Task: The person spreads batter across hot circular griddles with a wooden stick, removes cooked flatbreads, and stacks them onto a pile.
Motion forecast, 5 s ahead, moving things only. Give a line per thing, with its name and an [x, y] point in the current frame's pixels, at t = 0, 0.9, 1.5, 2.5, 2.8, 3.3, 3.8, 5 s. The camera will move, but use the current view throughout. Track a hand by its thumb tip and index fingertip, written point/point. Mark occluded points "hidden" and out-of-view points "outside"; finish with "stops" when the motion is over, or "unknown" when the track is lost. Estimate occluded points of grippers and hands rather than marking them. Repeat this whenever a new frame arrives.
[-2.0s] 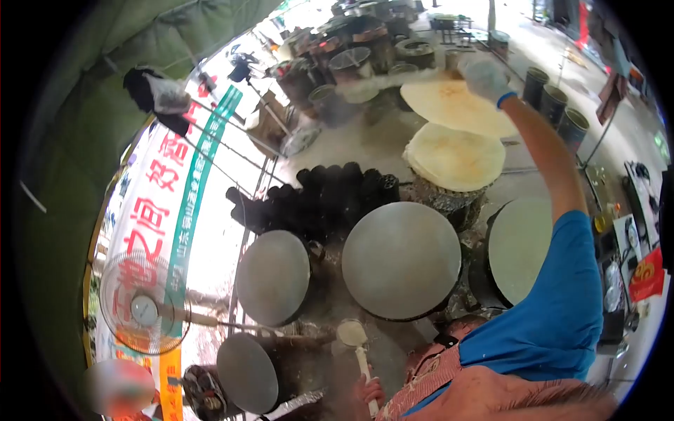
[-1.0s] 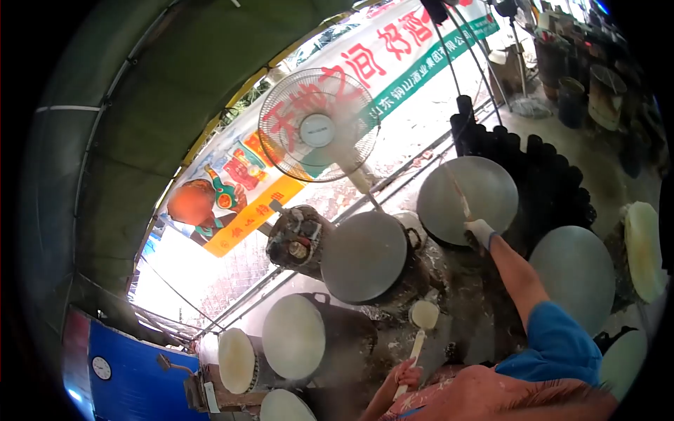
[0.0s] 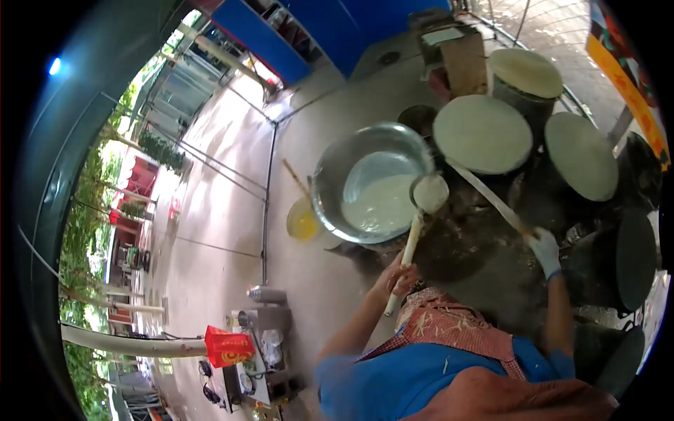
ladle with wooden handle: [415, 232] [364, 210] [296, 153] [657, 272] [645, 247] [660, 219] [614, 218] [586, 232]
long flat wooden spreading stick: [491, 198] [392, 216] [361, 163] hidden [644, 308] [646, 276] [653, 300] [634, 268]
left hand: [404, 265]/[411, 247] [364, 215]/[359, 222] [291, 171]/[285, 181] [647, 282]/[648, 276] [635, 250]/[642, 242] [648, 224]/[657, 212] [598, 222]/[607, 212] [571, 254]/[574, 234]
right hand: [528, 236]/[534, 232] [409, 233]/[422, 234] [394, 202]/[399, 201] [601, 391]/[604, 391] [623, 336]/[622, 337] [636, 293]/[634, 296] [643, 310]/[643, 306] [630, 300]/[629, 299]

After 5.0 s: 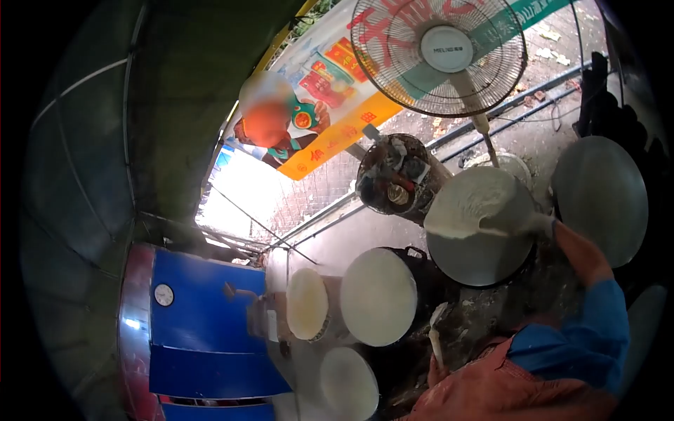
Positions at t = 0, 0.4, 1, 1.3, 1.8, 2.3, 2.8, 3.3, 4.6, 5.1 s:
ladle with wooden handle: [435, 337] [432, 348] [429, 365] [423, 368] [404, 377] [391, 393] [426, 379] [440, 369] [433, 293] [435, 343]
long flat wooden spreading stick: [484, 230] [477, 234] [482, 243] [485, 255] [458, 301] [501, 275] [521, 252] [527, 201] [542, 249] [480, 312]
left hand: [447, 365]/[432, 355] [449, 374]/[435, 364] [449, 388]/[434, 380] [438, 394]/[425, 384] [408, 407]/[404, 392] [392, 415]/outside [421, 402]/[418, 413] [432, 392]/[428, 403] [441, 306]/[437, 306] [430, 352]/[437, 362]
right hand: [519, 232]/[518, 227] [522, 237]/[518, 232] [509, 225]/[506, 221] [522, 241]/[519, 235] [498, 339]/[501, 334] [524, 312]/[526, 316] [531, 275]/[532, 273] [533, 231]/[533, 227] [556, 286]/[560, 285] [509, 347]/[515, 337]

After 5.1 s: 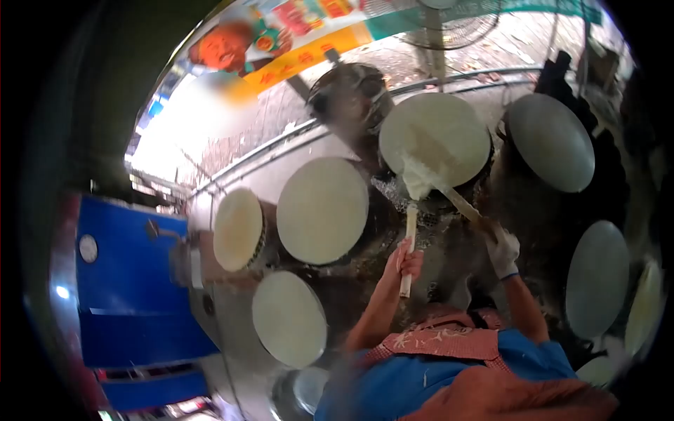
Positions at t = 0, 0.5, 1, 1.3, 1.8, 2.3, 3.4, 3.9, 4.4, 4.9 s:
ladle with wooden handle: [412, 223] [369, 372] outside outside outside outside [614, 292] [640, 245] [562, 262] [566, 265]
long flat wooden spreading stick: [453, 196] [377, 289] [335, 412] outside outside outside [612, 342] [614, 328] [616, 299] [627, 316]
left hand: [406, 236]/[416, 247] [375, 379]/[384, 392] outside [357, 420]/outside outside outside [604, 308]/[605, 291] [619, 265]/[633, 249] [536, 279]/[548, 264] [539, 282]/[554, 265]
right hand: [487, 235]/[492, 223] [434, 300]/[434, 295] [340, 402]/[340, 396] [343, 417]/[343, 410] outside outside/[348, 416] [581, 382]/[582, 381] [592, 347]/[589, 345] [597, 328]/[596, 326] [605, 338]/[604, 334]

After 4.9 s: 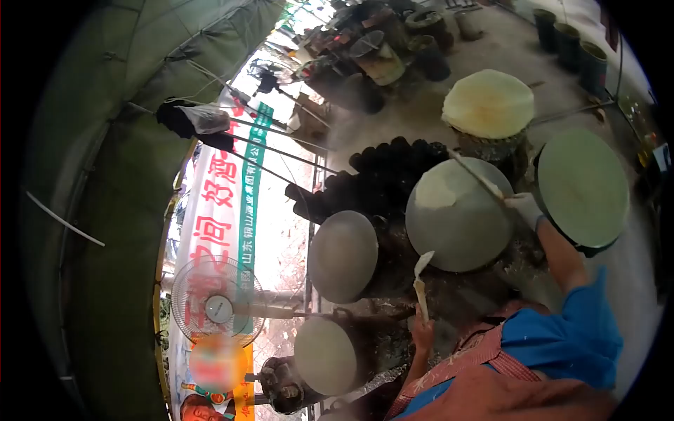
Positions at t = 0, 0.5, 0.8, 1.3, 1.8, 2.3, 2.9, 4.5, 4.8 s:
ladle with wooden handle: [420, 287] [424, 306] [428, 322] [425, 336] [429, 346] [422, 363] [396, 386] [427, 355] [417, 357]
long flat wooden spreading stick: [478, 176] [451, 203] [447, 185] [451, 222] [468, 239] [490, 239] [497, 269] [499, 215] [497, 218]
left hand: [428, 320]/[416, 304] [442, 334]/[425, 322] [446, 343]/[429, 336] [446, 356]/[428, 352] [453, 364]/[435, 361] [443, 384]/[426, 377] [403, 416]/[405, 406] [434, 383]/[431, 393] [423, 383]/[421, 393]
right hand: [501, 210]/[500, 209] [490, 208]/[492, 210] [488, 187]/[491, 190] [494, 205]/[493, 205] [514, 206]/[510, 206] [541, 202]/[544, 201] [521, 301]/[523, 296] [518, 233]/[517, 232] [518, 239]/[518, 236]

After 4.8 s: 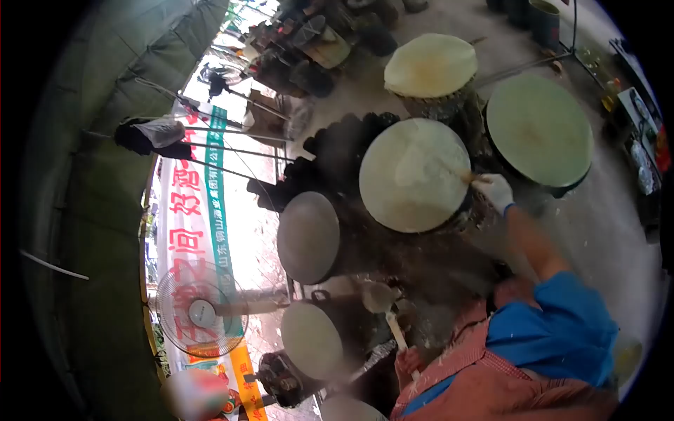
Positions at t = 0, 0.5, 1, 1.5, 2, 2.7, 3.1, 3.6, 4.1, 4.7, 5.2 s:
ladle with wooden handle: [393, 321] [384, 260] [394, 257] [410, 280] [424, 272] [401, 272] [389, 280] [399, 304] outside [575, 390] hidden
long flat wooden spreading stick: [448, 168] [456, 171] [444, 218] [476, 202] [554, 138] [560, 148] [488, 136] [383, 164] [473, 420] outside outside
left hand: [406, 347]/[406, 358] [390, 280]/[391, 291] [406, 272]/[415, 265] [410, 305]/[423, 291] [417, 295]/[433, 285] [391, 293]/[393, 309] [389, 297]/[389, 314] [407, 323]/[413, 325] [553, 415]/[549, 417] [576, 386]/[577, 383] unknown
right hand: [474, 186]/[474, 183] [480, 182]/[485, 180] [483, 239]/[484, 235] [518, 239]/[523, 228] [541, 192]/[538, 188] [539, 207]/[537, 202] [493, 155]/[492, 153] [438, 177]/[435, 164] [469, 387]/[460, 382] outside outside

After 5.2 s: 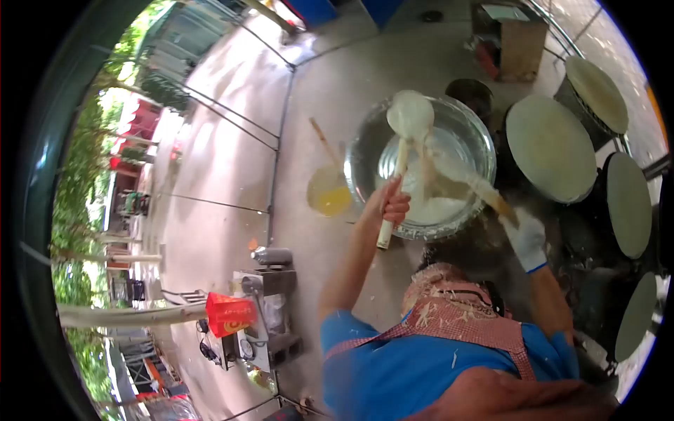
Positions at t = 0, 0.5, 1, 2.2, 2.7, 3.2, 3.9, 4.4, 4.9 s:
ladle with wooden handle: [401, 158] [412, 167] [597, 287] hidden hidden [620, 377] [618, 381] [614, 374] [621, 371]
long flat wooden spreading stick: [474, 182] [478, 196] [574, 330] outside hidden hidden hidden [591, 409] [587, 408]
left hand: [395, 175]/[389, 198] [392, 180]/[403, 188] [590, 283]/[590, 295] unknown
right hand: [503, 218]/[514, 210] [510, 248]/[515, 247] [550, 370]/[548, 369] outside outside outside outside outside outside

